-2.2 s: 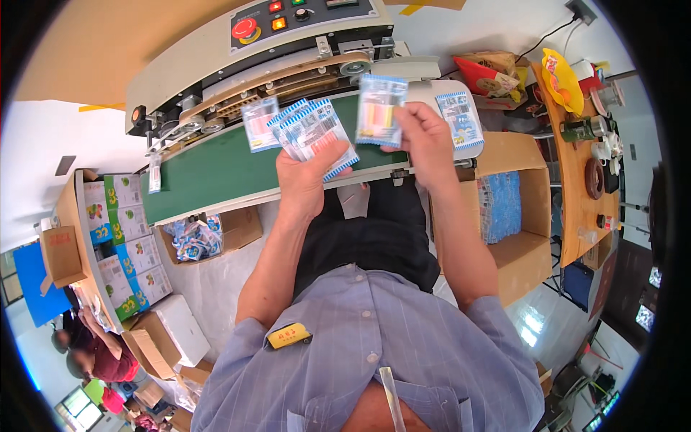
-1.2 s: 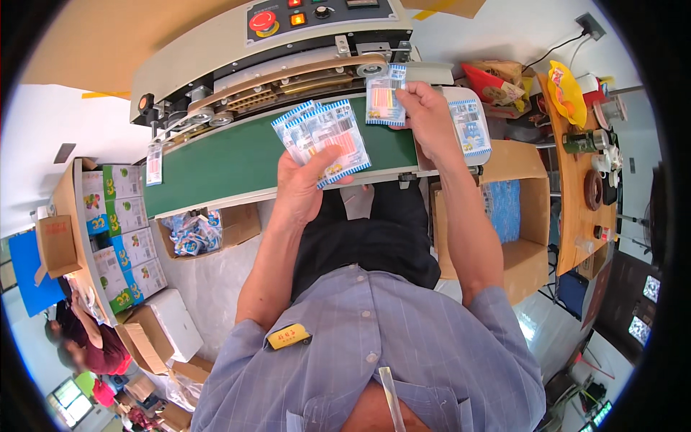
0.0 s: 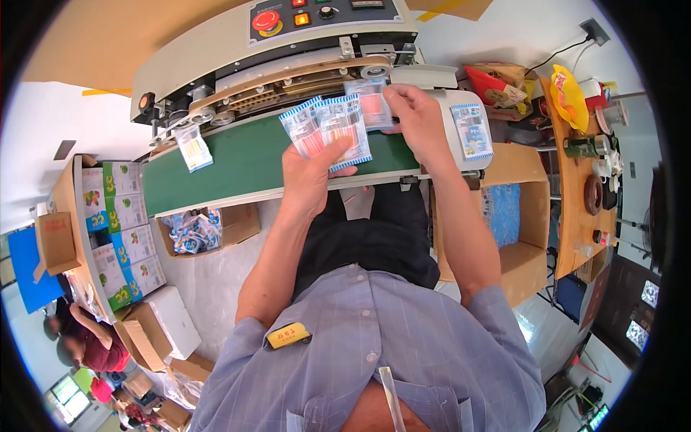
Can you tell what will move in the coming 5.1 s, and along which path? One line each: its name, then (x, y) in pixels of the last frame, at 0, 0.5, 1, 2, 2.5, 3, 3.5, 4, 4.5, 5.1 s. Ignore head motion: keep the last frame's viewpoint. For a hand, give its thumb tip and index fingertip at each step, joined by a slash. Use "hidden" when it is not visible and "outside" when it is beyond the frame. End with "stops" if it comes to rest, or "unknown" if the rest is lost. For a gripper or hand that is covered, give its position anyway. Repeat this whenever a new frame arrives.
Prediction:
blue-edged packet: (369, 105) (269, 122) (269, 122) hidden hidden hidden hidden hidden hidden hidden
blue-edged packet: hidden (411, 104) (322, 89) (322, 89) hidden hidden hidden hidden hidden hidden
blue-edged packet: hidden hidden hidden (352, 107) (253, 126) (253, 126) hidden hidden hidden hidden
blue-edged packet: hidden hidden hidden (318, 144) (406, 107) (350, 125) (350, 125) (350, 125) hidden hidden
left hand: (344, 138)/(340, 125) (346, 137)/(352, 128) (338, 137)/(331, 127) (338, 147)/(349, 142) (363, 167)/(371, 162) (384, 209)/(390, 202) (390, 242)/(387, 237) (376, 245)/(374, 240) (384, 243)/(382, 238) (484, 247)/(484, 206)
right hand: (388, 95)/(381, 94) (412, 103)/(404, 102) (366, 105)/(363, 103) (376, 101)/(369, 101) (414, 101)/(406, 98) (402, 106)/(398, 99) (497, 211)/(500, 209) (475, 192)/(487, 192) (470, 195)/(480, 189) (501, 231)/(507, 202)

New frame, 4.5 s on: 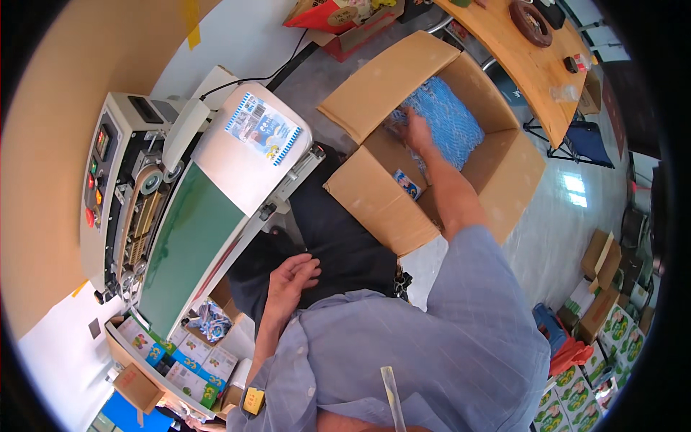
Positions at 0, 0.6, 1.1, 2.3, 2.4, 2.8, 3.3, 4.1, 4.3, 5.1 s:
stack of blue-edged packets: hidden (356, 196) (207, 249) (180, 256) (180, 256) (176, 262) (175, 254) (178, 251) (181, 250) (174, 244)
blue-edged packet: hidden hidden hidden (193, 222) (194, 201) (189, 169) (150, 255) (150, 255) (150, 255) hidden
blue-edged packet: hidden hidden hidden hidden hidden hidden (190, 239) (150, 227) stops
blue-edged packet: hidden hidden hidden hidden hidden hidden hidden hidden (180, 229) (152, 214)
left hand: (307, 266)/(309, 257) (360, 241)/(340, 185) (221, 263)/(211, 244) (192, 258)/(184, 244) (193, 257)/(185, 243) (180, 264)/(178, 248) (194, 250)/(187, 237) (189, 251)/(185, 238) (192, 245)/(188, 232) (181, 246)/(178, 232)
right hand: (395, 127)/(402, 112) (366, 211)/(352, 167) (237, 224)/(232, 223) (196, 220)/(196, 217) (202, 191)/(203, 192) (189, 159)/(192, 161) (197, 226)/(200, 225) (184, 212)/(186, 204) (194, 214)/(196, 211) (180, 189)/(184, 182)

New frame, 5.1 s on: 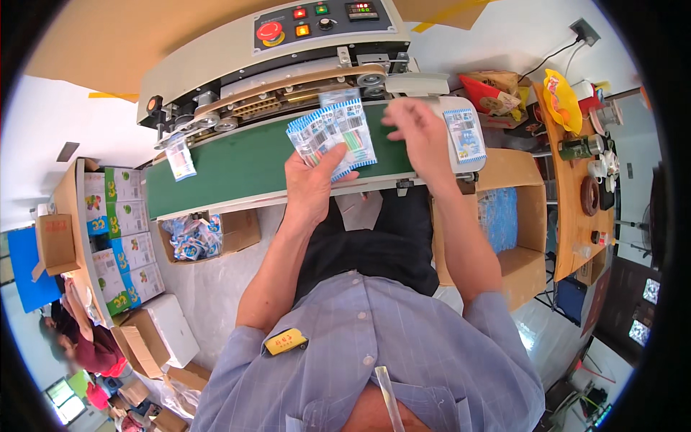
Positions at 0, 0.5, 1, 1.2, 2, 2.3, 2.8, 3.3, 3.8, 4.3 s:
blue-edged packet: hidden (411, 109) (163, 165) (163, 165) (163, 165) (163, 165) hidden hidden hidden hidden
blue-edged packet: hidden hidden (356, 141) (381, 131) (309, 120) (309, 120) (309, 120) hidden hidden hidden
blue-edged packet: hidden hidden hidden hidden (370, 147) (411, 110) (360, 127) (360, 127) (360, 127) hidden
left hand: (340, 146)/(340, 134) (341, 147)/(348, 139) (352, 149)/(352, 139) (356, 148)/(358, 139) (385, 170)/(391, 163) (384, 185)/(392, 183) (373, 206)/(381, 203) (381, 230)/(383, 229) (375, 235)/(377, 234) (402, 238)/(402, 225)
right hand: (389, 111)/(382, 108) (415, 105)/(408, 105) (378, 128)/(371, 126) (386, 135)/(378, 131) (370, 158)/(363, 155) (403, 107)/(397, 106) (399, 120)/(396, 117) (482, 218)/(490, 218) (466, 214)/(480, 211) (488, 217)/(497, 219)

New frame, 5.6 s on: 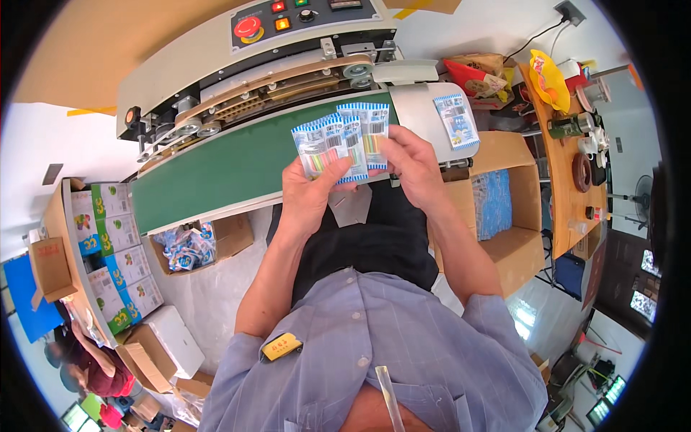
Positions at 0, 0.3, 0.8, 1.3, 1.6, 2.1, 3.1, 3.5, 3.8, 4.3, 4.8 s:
stack of blue-edged packets: (329, 147) (312, 139) (314, 131) (322, 127) (321, 126) (323, 125) hidden hidden hidden hidden hidden
blue-edged packet: (368, 133) (395, 103) (328, 91) (328, 91) (328, 91) (328, 91) hidden hidden hidden hidden hidden
blue-edged packet: hidden hidden hidden (378, 116) (414, 95) (168, 155) (168, 155) (168, 155) hidden hidden hidden
blue-edged packet: hidden hidden hidden hidden hidden (363, 113) (236, 145) (236, 145) (236, 145) hidden hidden
blue-edged packet: hidden hidden hidden hidden hidden hidden (397, 108) (358, 107) (287, 118) (287, 118) hidden
left hand: (343, 159)/(341, 146) (325, 149)/(320, 137) (324, 141)/(323, 130) (343, 135)/(341, 127) (329, 135)/(328, 127) (341, 132)/(340, 123) (381, 154)/(384, 154) (380, 187)/(383, 184) (379, 221)/(380, 217) (394, 230)/(390, 225) (391, 228)/(389, 226)
right hand: (380, 142)/(366, 138) (397, 108)/(388, 104) (368, 103)/(361, 101) (385, 123)/(375, 123) (415, 103)/(402, 105) (379, 106)/(369, 103) (393, 107)/(384, 107) (363, 97)/(358, 100) (492, 163)/(486, 158) (466, 231)/(480, 225) (456, 231)/(466, 228)

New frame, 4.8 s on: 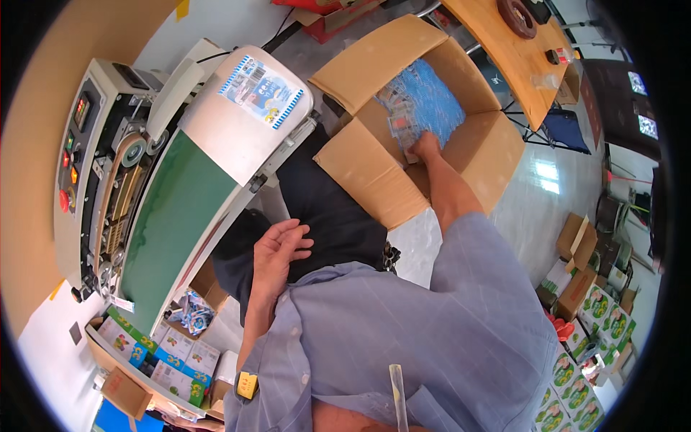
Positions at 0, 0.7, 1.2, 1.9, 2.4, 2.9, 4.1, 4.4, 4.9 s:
stack of blue-edged packets: hidden (307, 196) (182, 231) (157, 238) (153, 233) (161, 227) (159, 218) (160, 219) (168, 214)
blue-edged packet: hidden hidden (192, 226) (173, 145) (128, 201) (128, 201) hidden hidden hidden
blue-edged packet: hidden hidden hidden hidden hidden (176, 143) (118, 281) stops
blue-edged packet: hidden hidden hidden hidden hidden hidden (167, 148) (128, 201) (128, 201)
left hand: (293, 229)/(297, 222) (323, 227)/(321, 178) (194, 241)/(183, 220) (171, 238)/(154, 224) (169, 228)/(151, 215) (170, 227)/(169, 211) (168, 221)/(167, 203) (168, 221)/(167, 202) (176, 210)/(175, 196)
right hand: (408, 150)/(418, 140) (323, 203)/(284, 154) (214, 208)/(217, 208) (183, 123)/(194, 124) (169, 170)/(173, 159) (192, 119)/(192, 119) (166, 138)/(170, 138) (164, 173)/(170, 168) (183, 167)/(184, 167)

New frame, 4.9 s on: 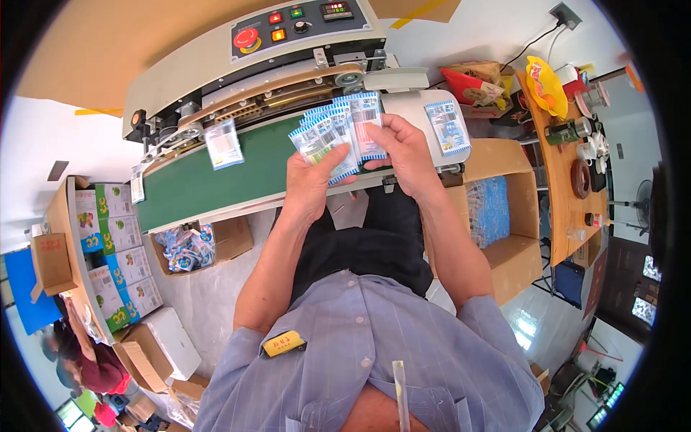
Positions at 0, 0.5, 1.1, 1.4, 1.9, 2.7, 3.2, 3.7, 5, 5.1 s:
stack of blue-edged packets: (325, 143) (314, 139) (313, 141) (308, 142) (308, 148) hidden hidden hidden hidden hidden
blue-edged packet: (365, 125) (366, 102) (259, 131) (259, 131) (259, 131) hidden hidden hidden hidden hidden
blue-edged packet: hidden hidden (387, 114) (378, 104) (296, 108) (296, 108) (296, 108) hidden hidden hidden
blue-edged packet: hidden hidden hidden hidden hidden (381, 103) (304, 112) (304, 112) hidden hidden
blue-edged packet: hidden hidden hidden hidden hidden (305, 154) (297, 152) (385, 106) (235, 160) (235, 160)
left hand: (342, 146)/(342, 137) (327, 141)/(324, 131) (328, 140)/(330, 133) (319, 143)/(317, 135) (318, 148)/(318, 140) (321, 153)/(325, 148) (318, 156)/(321, 149) (351, 176)/(353, 168) (382, 243)/(379, 237) (382, 242)/(378, 236)
right hand: (375, 125)/(368, 126) (373, 100)/(369, 101) (393, 113)/(382, 113) (383, 98)/(374, 102) (358, 120)/(353, 118) (385, 94)/(376, 99) (343, 122)/(339, 121) (390, 99)/(382, 101) (463, 220)/(479, 221) (461, 218)/(480, 219)

